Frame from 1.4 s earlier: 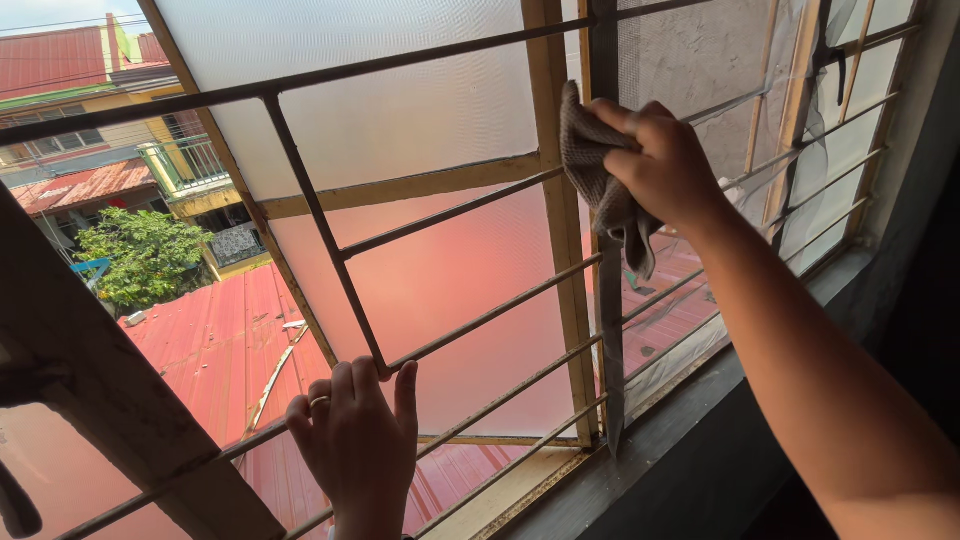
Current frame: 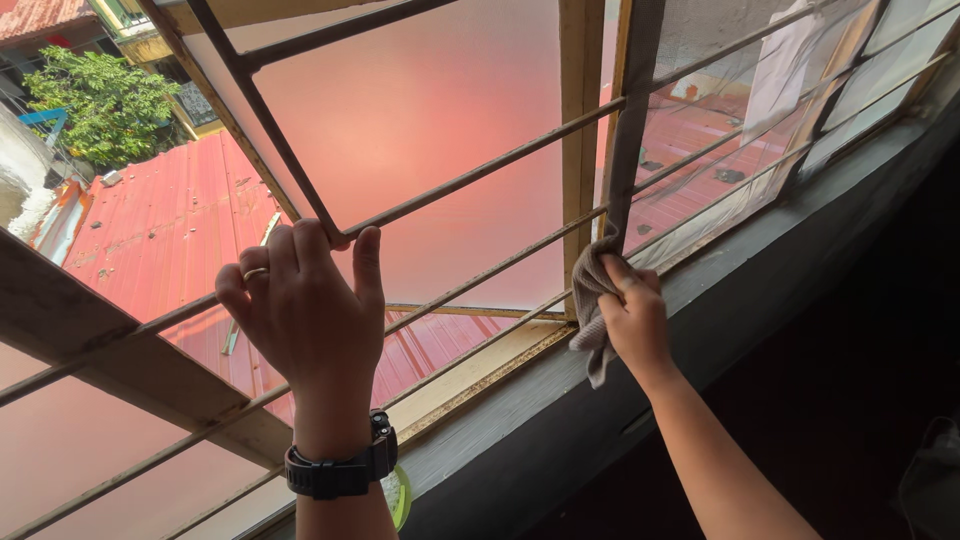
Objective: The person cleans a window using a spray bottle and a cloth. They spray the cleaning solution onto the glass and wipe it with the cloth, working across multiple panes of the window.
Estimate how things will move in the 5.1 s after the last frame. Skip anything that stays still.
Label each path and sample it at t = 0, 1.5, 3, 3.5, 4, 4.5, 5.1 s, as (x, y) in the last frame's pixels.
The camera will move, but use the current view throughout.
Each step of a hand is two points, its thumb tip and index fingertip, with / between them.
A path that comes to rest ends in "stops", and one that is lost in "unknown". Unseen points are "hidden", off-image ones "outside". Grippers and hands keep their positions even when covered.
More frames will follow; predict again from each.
gray-brown cleaning cloth: (594, 305) (412, 151) (449, 224) (419, 196) (503, 181) (491, 143) (300, 143)
left hand: (369, 225)/(331, 254) (368, 241)/(320, 241) (372, 248)/(330, 248) (367, 249)/(328, 242) (367, 252)/(327, 249) (361, 254)/(326, 254) (330, 260)/(320, 254)
right hand: (605, 294)/(604, 256) (415, 190)/(391, 168) (446, 250)/(421, 228) (431, 239)/(399, 206) (501, 211)/(498, 165) (472, 177)/(484, 124) (314, 195)/(276, 149)

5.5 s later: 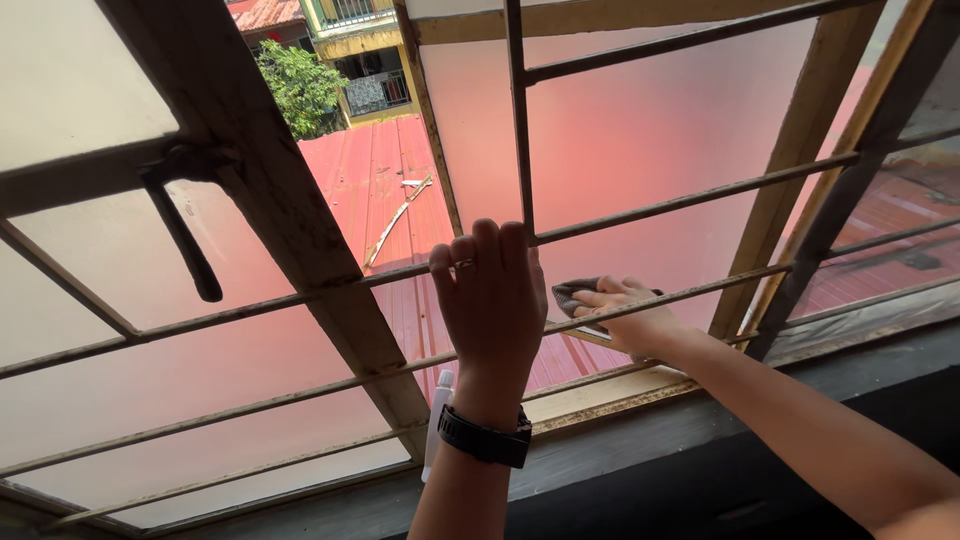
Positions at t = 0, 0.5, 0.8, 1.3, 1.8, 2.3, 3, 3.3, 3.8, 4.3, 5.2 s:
gray-brown cleaning cloth: (588, 297) (756, 138) (573, 69) (647, 106) (657, 184) (476, 104) (469, 139) (589, 61) (553, 51) (484, 196) (660, 343)
left hand: (524, 246)/(509, 245) (543, 255)/(513, 248) (538, 254)/(511, 245) (540, 260)/(518, 246) (538, 260)/(510, 250) (534, 258)/(519, 255) (514, 258)/(510, 249) (521, 258)/(514, 250) (528, 262)/(515, 251) (519, 268)/(513, 247) (537, 263)/(521, 245)
right hand: (587, 334)/(579, 316) (759, 191)/(727, 177) (557, 79)/(530, 68) (653, 152)/(632, 144) (662, 219)/(623, 191) (478, 155)/(461, 126) (456, 170)/(452, 153) (575, 108)/(566, 60) (519, 90)/(526, 37) (488, 233)/(474, 221) (678, 371)/(660, 361)

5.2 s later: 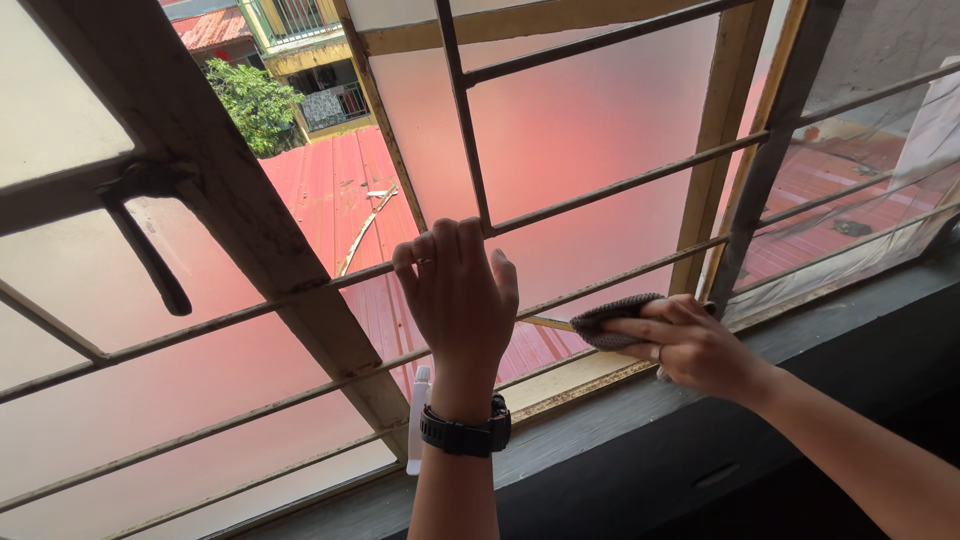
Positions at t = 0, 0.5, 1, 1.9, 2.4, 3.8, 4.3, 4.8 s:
gray-brown cleaning cloth: (618, 321) (538, 266) (538, 174) (592, 242) (710, 212) (578, 127) outside outside
left hand: (492, 254)/(474, 238) (481, 251)/(477, 239) (475, 254)/(472, 244) (474, 260)/(472, 247) (516, 255)/(483, 246) (498, 273)/(473, 243) (499, 281)/(472, 248) (492, 285)/(470, 254)
right hand: (637, 345)/(619, 338) (539, 299)/(525, 283) (528, 204)/(519, 178) (608, 275)/(581, 256) (731, 247)/(715, 216) (610, 145)/(559, 140) outside outside

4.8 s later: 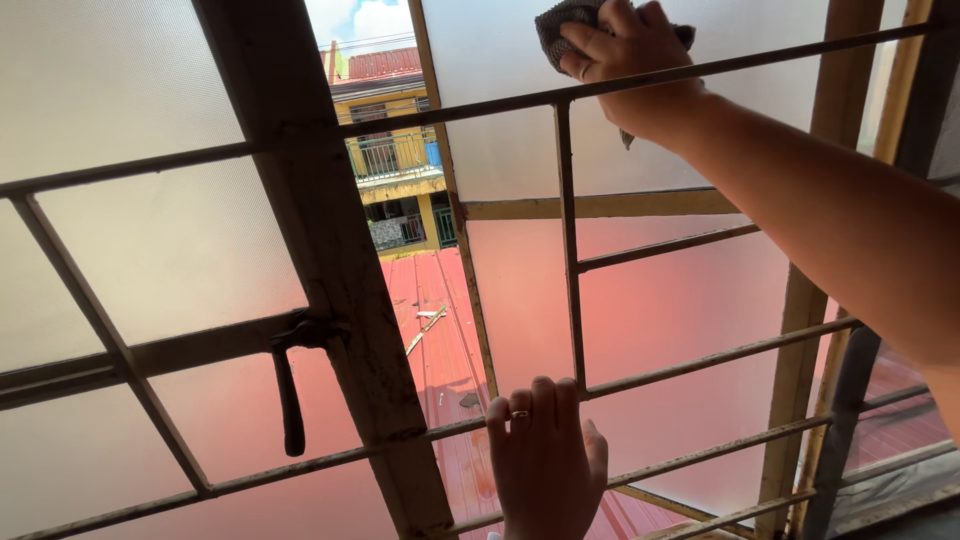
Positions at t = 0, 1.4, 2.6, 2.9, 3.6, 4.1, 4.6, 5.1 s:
gray-brown cleaning cloth: (588, 33) (485, 68) (736, 137) (794, 128) outside (695, 7) outside (704, 60)
right hand: (593, 80)/(563, 71) (485, 125)/(453, 109) (780, 162)/(717, 167) (832, 164)/(774, 154) outside (742, 5)/(700, 8) (750, 1)/(712, 4) (690, 97)/(681, 77)

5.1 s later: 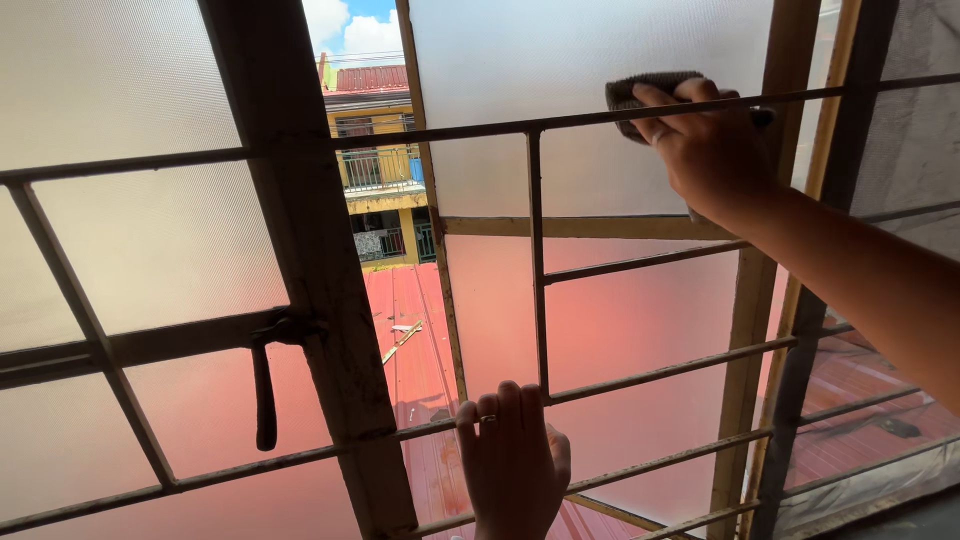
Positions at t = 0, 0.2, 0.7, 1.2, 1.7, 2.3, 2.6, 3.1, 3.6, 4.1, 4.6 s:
gray-brown cleaning cloth: (657, 102) (618, 26) (461, 90) (572, 143) (583, 190) (678, 275) (589, 204) (645, 218) (611, 216) (570, 236) (579, 277)
left hand: (538, 432)/(526, 405) (538, 434)/(531, 404) (534, 428)/(526, 401) (535, 430)/(526, 395) (530, 428)/(527, 396) (534, 419)/(520, 390) (531, 421)/(523, 396) (527, 407)/(523, 390) (528, 409)/(517, 391) (527, 416)/(511, 391) (535, 402)/(523, 394)
right hand: (645, 133)/(637, 115) (573, 18)/(576, 17) (483, 142)/(470, 131) (610, 149)/(556, 159) (620, 210)/(571, 213) (699, 307)/(660, 293) (570, 232)/(570, 196) (635, 247)/(626, 216) (589, 248)/(595, 208) (582, 270)/(554, 244) (595, 308)/(561, 296)

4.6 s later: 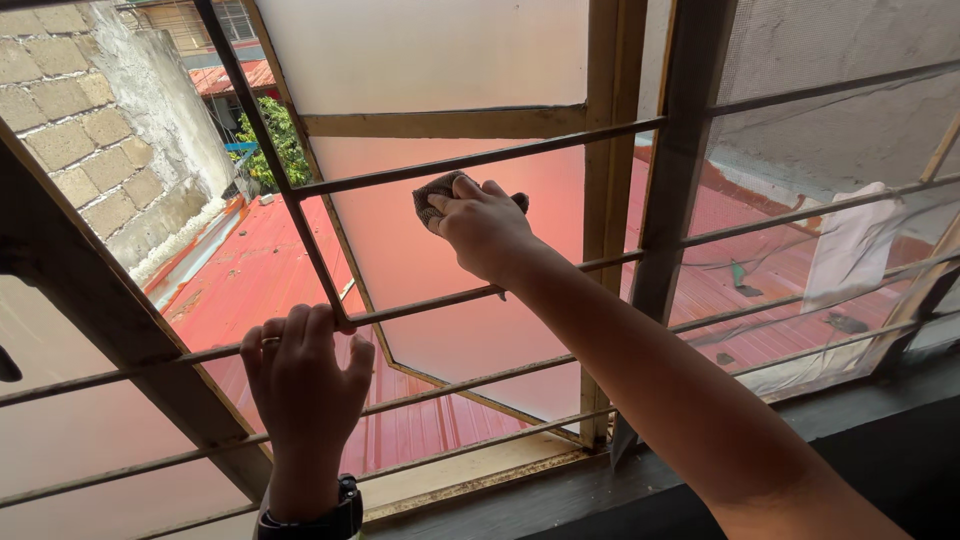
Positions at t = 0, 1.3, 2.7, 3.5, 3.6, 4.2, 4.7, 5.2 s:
gray-brown cleaning cloth: (450, 201) (468, 211) (462, 183) (435, 184) (402, 165) (386, 182) (397, 189) (404, 194)
right hand: (465, 236)/(431, 222) (453, 233)/(454, 229) (433, 214)/(431, 201) (439, 222)/(438, 219) (407, 198)/(400, 192) (401, 221)/(393, 211) (407, 229)/(394, 213) (409, 234)/(395, 214)

